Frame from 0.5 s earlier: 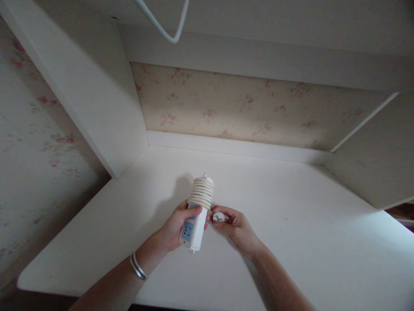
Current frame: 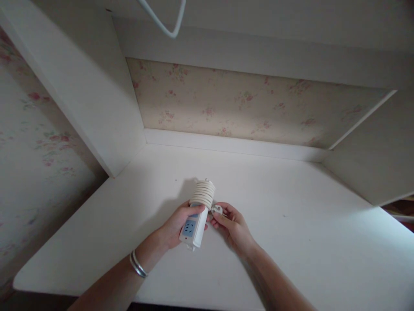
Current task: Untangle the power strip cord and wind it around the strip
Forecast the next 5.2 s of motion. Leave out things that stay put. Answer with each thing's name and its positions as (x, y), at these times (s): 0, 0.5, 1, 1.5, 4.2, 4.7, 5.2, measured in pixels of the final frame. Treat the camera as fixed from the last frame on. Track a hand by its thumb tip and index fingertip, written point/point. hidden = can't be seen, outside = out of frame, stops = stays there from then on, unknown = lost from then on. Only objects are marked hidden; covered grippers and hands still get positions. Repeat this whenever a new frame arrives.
white and blue power strip with wound cord: (199, 214) (200, 214) (203, 213) (211, 215) (299, 181) (308, 183) (299, 176)
left hand: (206, 207)/(206, 208) (201, 199)/(205, 208) (205, 202)/(206, 200) (210, 207)/(213, 201) (212, 213)/(213, 220) stops
right hand: (215, 214)/(215, 208) (218, 212)/(220, 203) (213, 218)/(223, 198) (217, 212)/(227, 199) (300, 187)/(299, 178) (317, 177)/(317, 176) unknown

